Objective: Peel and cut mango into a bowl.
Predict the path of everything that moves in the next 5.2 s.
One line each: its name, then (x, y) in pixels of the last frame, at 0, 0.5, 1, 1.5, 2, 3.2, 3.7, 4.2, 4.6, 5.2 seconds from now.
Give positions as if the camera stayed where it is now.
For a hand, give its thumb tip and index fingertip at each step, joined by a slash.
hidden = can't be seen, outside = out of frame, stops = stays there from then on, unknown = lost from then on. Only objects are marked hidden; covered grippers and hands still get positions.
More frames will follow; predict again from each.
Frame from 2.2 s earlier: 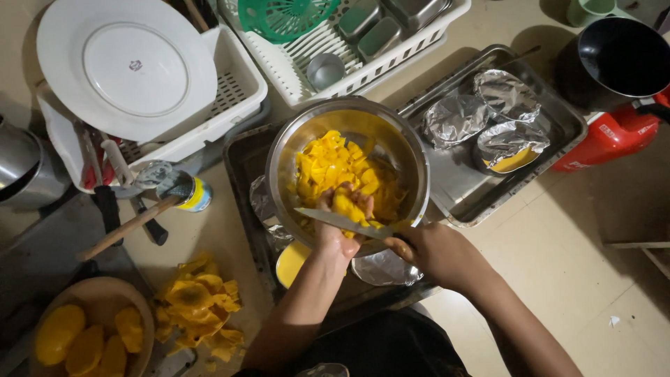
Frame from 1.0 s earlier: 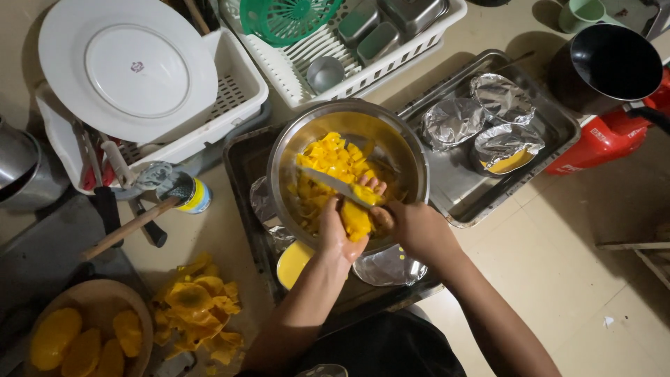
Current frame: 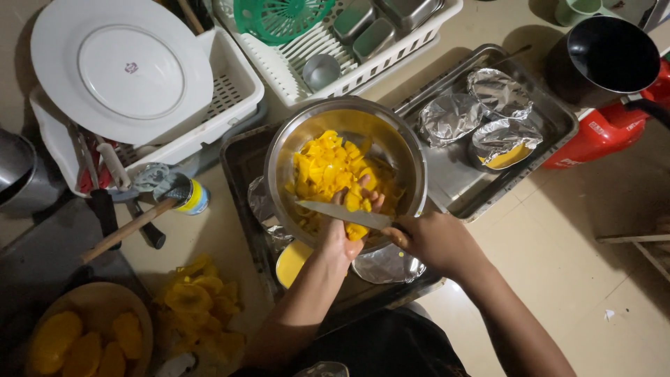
kitchen knife with black handle: (368, 220) (362, 208) (358, 200) (362, 228) (361, 222) (347, 218) (357, 226) (351, 220) (350, 218) (364, 215)
peeled mango: (356, 213) (357, 217) (350, 213) (348, 207) (348, 202) (348, 206) (349, 199) (353, 201) (356, 206) (352, 213)
left hand: (345, 189)/(366, 180) (352, 187)/(370, 183) (337, 189)/(357, 179) (346, 186)/(356, 185) (340, 183)/(353, 187) (340, 182)/(350, 192) (334, 178)/(352, 172) (340, 183)/(353, 185) (345, 185)/(359, 186) (339, 185)/(354, 181)
right hand: (386, 234)/(399, 232) (379, 224)/(395, 227) (384, 219)/(392, 234) (387, 242)/(400, 243) (381, 237)/(396, 234) (365, 236)/(377, 231) (382, 242)/(390, 241) (372, 239)/(388, 236) (370, 235)/(382, 227) (383, 233)/(394, 232)

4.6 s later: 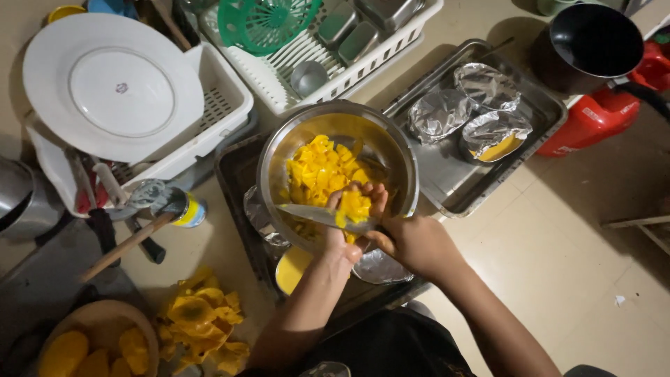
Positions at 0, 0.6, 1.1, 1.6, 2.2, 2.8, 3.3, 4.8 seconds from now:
kitchen knife with black handle: (348, 222) (362, 218) (357, 211) (356, 232) (360, 237) (352, 227) (357, 224) (354, 239)
left hand: (342, 190)/(355, 190) (336, 190)/(350, 185) (336, 194)/(354, 187) (331, 184)/(351, 173) (334, 185)/(345, 185) (343, 189)/(354, 192) stops
right hand: (369, 237)/(380, 228) (382, 235)/(392, 233) (375, 230)/(383, 226) (389, 242)/(401, 253) (388, 253)/(408, 255) (375, 244)/(392, 237) (376, 240)/(397, 235) (385, 254)/(404, 251)

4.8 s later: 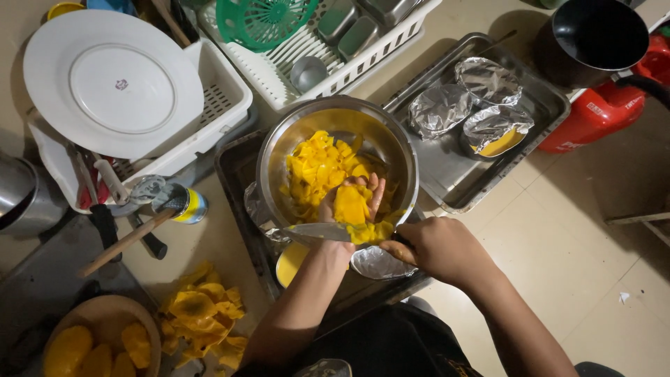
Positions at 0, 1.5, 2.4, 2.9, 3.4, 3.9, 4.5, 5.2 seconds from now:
kitchen knife with black handle: (352, 234) (351, 233) (345, 223) (352, 236) (354, 235) (360, 228) (348, 206) (361, 178)
peeled mango: (352, 206) (351, 209) (351, 212) (357, 213) (356, 211) (351, 205) (348, 205) (363, 200)
left hand: (342, 181)/(348, 185) (341, 177)/(346, 188) (340, 183)/(349, 186) (347, 181)/(354, 194) (346, 180)/(356, 187) (340, 178)/(346, 190) (331, 178)/(344, 176) (351, 216)/(364, 199)
right hand: (384, 248)/(403, 245) (382, 250)/(403, 241) (374, 241)/(392, 236) (380, 251)/(402, 246) (383, 250)/(404, 242) (389, 243)/(403, 233) (369, 221)/(386, 212) (374, 204)/(391, 193)

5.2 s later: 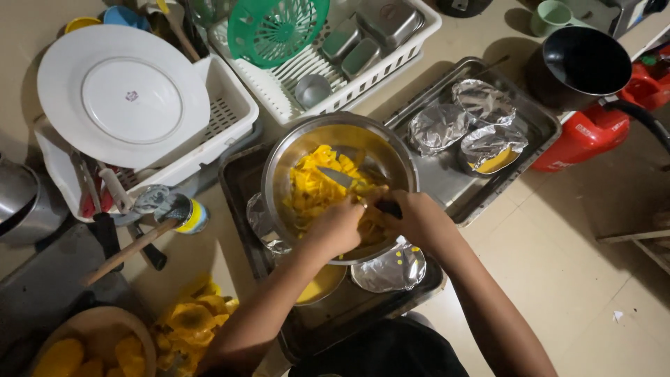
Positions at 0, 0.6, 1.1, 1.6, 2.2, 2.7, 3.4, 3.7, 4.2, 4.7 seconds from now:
kitchen knife with black handle: (360, 190) (382, 172) (378, 149) (412, 142) (404, 155) (368, 159) (358, 190) (345, 207) (347, 196) (346, 213)
peeled mango: (361, 212) (335, 186) (367, 180) (397, 179) (394, 190) (361, 190) (320, 183) (324, 181) (331, 189) (331, 189)
left hand: (349, 228)/(362, 211) (334, 160)/(346, 167) (354, 170)/(361, 157) (360, 201)/(369, 177) (332, 206)/(339, 189) (338, 196)/(331, 171) (298, 169)/(316, 149) (308, 164)/(319, 152) (315, 169)/(328, 156) (304, 173)/(325, 152)
right hand: (372, 215)/(388, 205) (371, 198)/(387, 180) (369, 170)/(364, 165) (401, 166)/(391, 175) (398, 177)/(393, 184) (373, 171)/(357, 187) (379, 206)/(383, 213) (369, 225)/(376, 209) (367, 215)/(383, 207) (368, 230)/(373, 214)

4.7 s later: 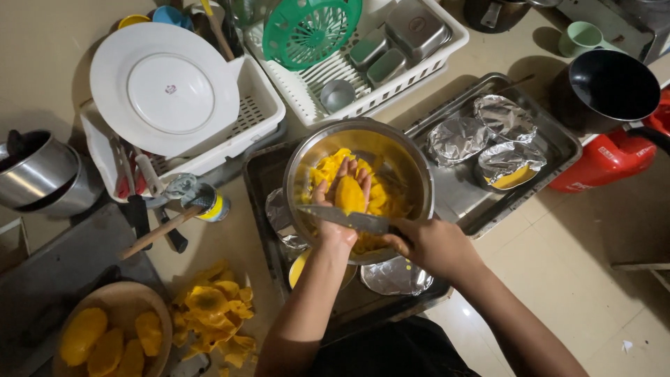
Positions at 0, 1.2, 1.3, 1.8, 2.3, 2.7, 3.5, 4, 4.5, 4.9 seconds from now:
kitchen knife with black handle: (364, 222) (365, 212) (363, 210) (356, 215) (354, 209) (357, 209) (367, 204) (360, 217) stops
peeled mango: (350, 197) (355, 202) (355, 202) (351, 198) (342, 204) (344, 203) (353, 207) (353, 201) (352, 213) (353, 207)
left hand: (324, 179)/(347, 159) (325, 183)/(356, 165) (325, 181)/(355, 165) (316, 182)/(347, 161) (332, 181)/(345, 176) (334, 179)/(348, 176) (335, 184)/(354, 175) (327, 184)/(355, 170) (327, 189)/(353, 181) (314, 182)/(355, 178)
right hand: (386, 242)/(391, 226) (383, 229)/(403, 223) (382, 228)/(401, 221) (381, 228)/(388, 219) (378, 227)/(383, 230) (380, 228)/(391, 223) (390, 221)/(392, 227) (382, 236)/(389, 233) stops

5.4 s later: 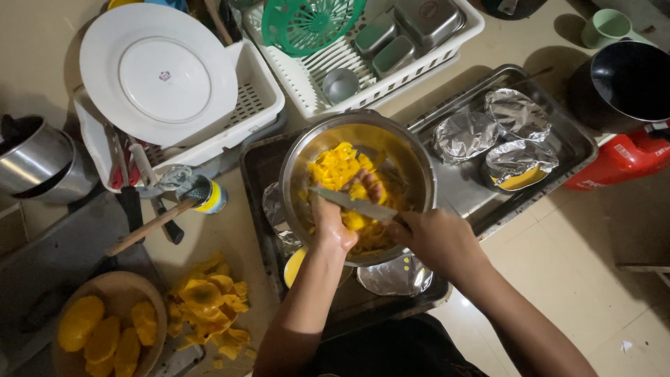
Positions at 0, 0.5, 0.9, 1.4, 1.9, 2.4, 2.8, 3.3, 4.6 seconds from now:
kitchen knife with black handle: (368, 209) (384, 189) (381, 184) (408, 159) (384, 181) (381, 194) (380, 185) (352, 201) (415, 194)
peeled mango: (355, 208) (351, 204) (345, 208) (366, 201) (346, 189) (349, 193) (350, 197) (355, 189) (185, 310)
left hand: (320, 174)/(363, 171) (334, 182)/(352, 174) (312, 188)/(334, 176) (359, 200)/(385, 176) (326, 176)/(347, 162) (328, 169)/(358, 152) (340, 177)/(344, 180) (341, 174)/(344, 164) (189, 305)/(173, 300)
right hand: (386, 226)/(404, 227) (390, 202)/(386, 215) (370, 208)/(368, 215) (390, 184)/(383, 182) (402, 209)/(404, 201) (408, 210)/(413, 212) (397, 222)/(405, 219) (369, 245)/(364, 209) (424, 209)/(413, 206)

